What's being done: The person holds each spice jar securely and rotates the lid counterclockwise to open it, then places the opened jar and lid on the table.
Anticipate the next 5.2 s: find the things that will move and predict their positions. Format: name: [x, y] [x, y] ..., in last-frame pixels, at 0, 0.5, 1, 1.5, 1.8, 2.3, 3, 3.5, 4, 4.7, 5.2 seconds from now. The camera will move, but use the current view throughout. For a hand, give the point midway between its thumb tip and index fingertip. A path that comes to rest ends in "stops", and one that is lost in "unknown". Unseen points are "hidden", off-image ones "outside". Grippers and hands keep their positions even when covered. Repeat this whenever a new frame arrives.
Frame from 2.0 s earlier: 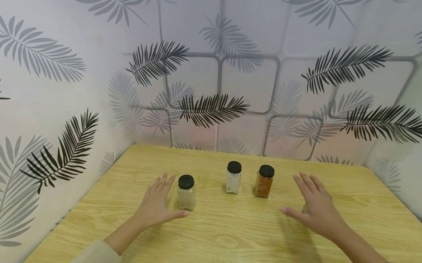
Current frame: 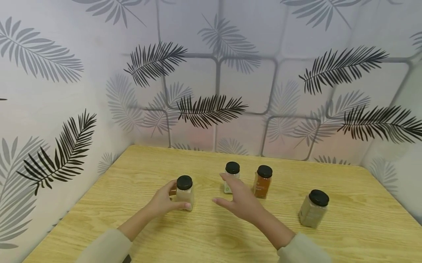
right hand: [217, 181] [204, 180] [196, 180] [187, 180] [187, 178] [185, 179] [184, 178] [184, 178] stops

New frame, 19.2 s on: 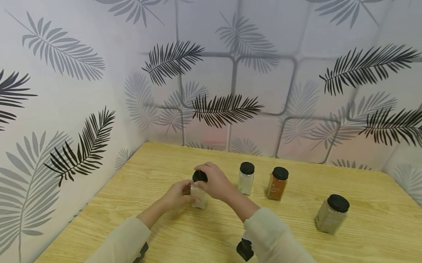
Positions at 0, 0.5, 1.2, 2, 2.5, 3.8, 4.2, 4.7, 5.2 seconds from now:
black lid of beige spice jar: [200, 176] [209, 176] [217, 194] [202, 220] [193, 227] [195, 232] stops
right hand: [197, 172] [205, 171] [212, 190] [202, 213] [195, 219] [198, 226] [198, 227] [200, 222] [215, 213]

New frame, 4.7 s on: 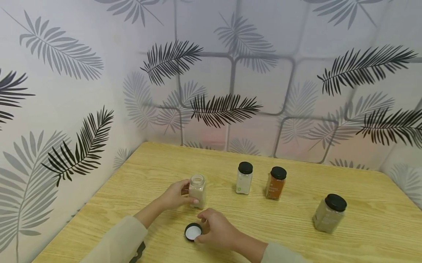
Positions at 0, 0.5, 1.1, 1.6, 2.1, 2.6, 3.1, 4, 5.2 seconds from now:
left hand: [200, 187] [197, 181] [201, 171] [226, 171] [237, 171] [241, 172] [240, 170] [243, 172] [243, 174]
right hand: [199, 221] [213, 213] [236, 197] [251, 183] [255, 174] [248, 165] [244, 162] [240, 163] [240, 164]

